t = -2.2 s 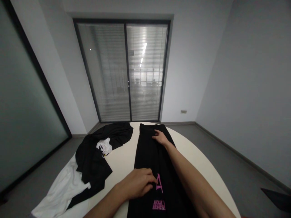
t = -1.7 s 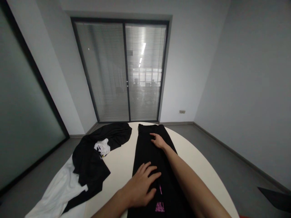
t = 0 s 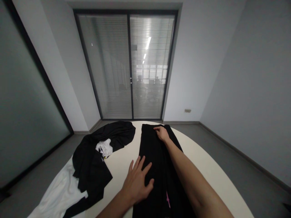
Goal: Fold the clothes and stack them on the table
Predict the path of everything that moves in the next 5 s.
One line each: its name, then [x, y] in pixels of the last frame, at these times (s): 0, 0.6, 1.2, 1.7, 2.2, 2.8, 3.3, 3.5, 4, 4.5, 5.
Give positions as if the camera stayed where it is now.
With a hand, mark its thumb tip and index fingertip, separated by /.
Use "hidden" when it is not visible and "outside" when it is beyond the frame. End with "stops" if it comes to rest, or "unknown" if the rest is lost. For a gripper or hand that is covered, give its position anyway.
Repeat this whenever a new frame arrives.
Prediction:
black T-shirt with pink print: [158, 165] [159, 171] [162, 185] [165, 189] [166, 193] [165, 193] [165, 192] [164, 190] [164, 191] [164, 191] [164, 193]
left hand: [151, 181]/[152, 163] [150, 177]/[151, 163] [140, 170]/[143, 166] [139, 168]/[142, 165] [140, 169]/[143, 166] outside outside outside outside outside outside
right hand: [157, 132]/[154, 130] [160, 141]/[159, 141] [164, 186]/[160, 175] outside outside [168, 178]/[164, 172] [168, 177]/[164, 172] [168, 177]/[163, 171] [168, 182]/[162, 173] stops

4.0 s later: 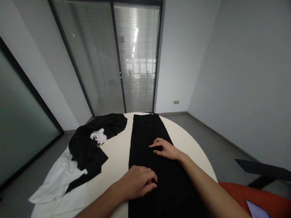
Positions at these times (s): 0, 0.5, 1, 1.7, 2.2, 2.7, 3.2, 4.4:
left hand: [155, 188]/[157, 183] outside [158, 187]/[158, 182] outside outside outside outside/[177, 192] [159, 201]/[167, 171]
right hand: [154, 152]/[149, 147] [154, 152]/[150, 148] [154, 152]/[150, 148] [154, 152]/[150, 148] [154, 152]/[151, 151] [154, 151]/[150, 145] [154, 146]/[155, 136] [162, 138]/[160, 136]

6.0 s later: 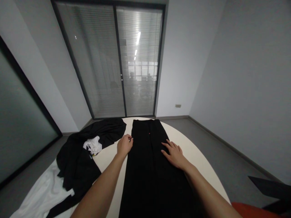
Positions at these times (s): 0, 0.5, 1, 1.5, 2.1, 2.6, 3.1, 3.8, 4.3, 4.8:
black T-shirt with pink print: [149, 162] [146, 157] [145, 154] [146, 155] [147, 157] [149, 155] [149, 158] [150, 175] stops
left hand: [132, 138]/[132, 138] [132, 137]/[131, 134] [131, 137]/[132, 134] [136, 138]/[136, 134] [134, 138]/[134, 134] [135, 135]/[136, 130] [144, 145]/[143, 136] outside outside outside
right hand: [163, 150]/[162, 144] [147, 132]/[148, 130] [143, 128]/[143, 125] [150, 127]/[150, 128] [160, 131]/[159, 128] [160, 129]/[158, 124] [150, 136]/[149, 132] [155, 157]/[153, 148] [155, 159]/[152, 151] [156, 160]/[153, 152]

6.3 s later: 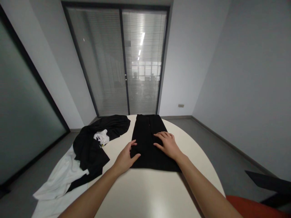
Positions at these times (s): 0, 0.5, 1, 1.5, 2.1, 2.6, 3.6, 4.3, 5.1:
black T-shirt with pink print: [151, 145] [150, 145] [150, 144] [146, 163] [147, 166] [148, 163] [147, 160] [149, 169] [150, 169]
left hand: [138, 154]/[136, 141] [134, 145]/[134, 144] [138, 167]/[141, 166] [124, 216]/[129, 212] [133, 167]/[134, 162] [133, 150]/[133, 148] [126, 153]/[122, 146] [128, 166]/[124, 158] [134, 156]/[133, 153]
right hand: [155, 143]/[154, 135] [159, 160]/[157, 151] [160, 166]/[159, 166] outside/[155, 207] [160, 171]/[160, 165] [158, 152]/[155, 146] [165, 152]/[166, 143] [167, 161]/[170, 155] [163, 158]/[163, 157]

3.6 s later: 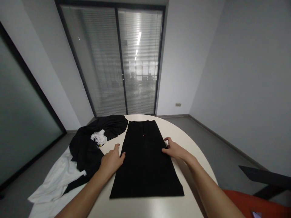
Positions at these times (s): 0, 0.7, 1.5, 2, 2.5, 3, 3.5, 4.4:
black T-shirt with pink print: [145, 159] [146, 168] [147, 168] [147, 157] [147, 158] [147, 150] [147, 152] [146, 150]
left hand: [123, 153]/[119, 146] [125, 166]/[122, 158] [132, 155]/[131, 152] [131, 125]/[132, 122] [131, 135]/[130, 130] [130, 123]/[129, 120] [132, 129]/[128, 122] unknown
right hand: [162, 150]/[163, 142] [164, 159]/[167, 153] [161, 157]/[160, 155] [159, 127]/[155, 124] [156, 135]/[156, 131] [156, 121]/[155, 119] [154, 125]/[154, 119] [166, 161]/[164, 141]

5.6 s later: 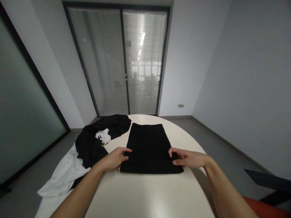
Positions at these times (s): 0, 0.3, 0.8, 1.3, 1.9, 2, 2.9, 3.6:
black T-shirt with pink print: [149, 149] [149, 150] [150, 150] [149, 148] [147, 171] [148, 171] [149, 175] [149, 175]
left hand: [129, 157]/[131, 151] [130, 160]/[131, 152] [135, 160]/[135, 151] [139, 169]/[144, 168] outside [145, 190]/[147, 191] [131, 154]/[137, 142] [128, 147]/[129, 144]
right hand: [174, 163]/[170, 158] [171, 166]/[166, 159] [169, 153]/[170, 152] [160, 178]/[158, 166] unknown

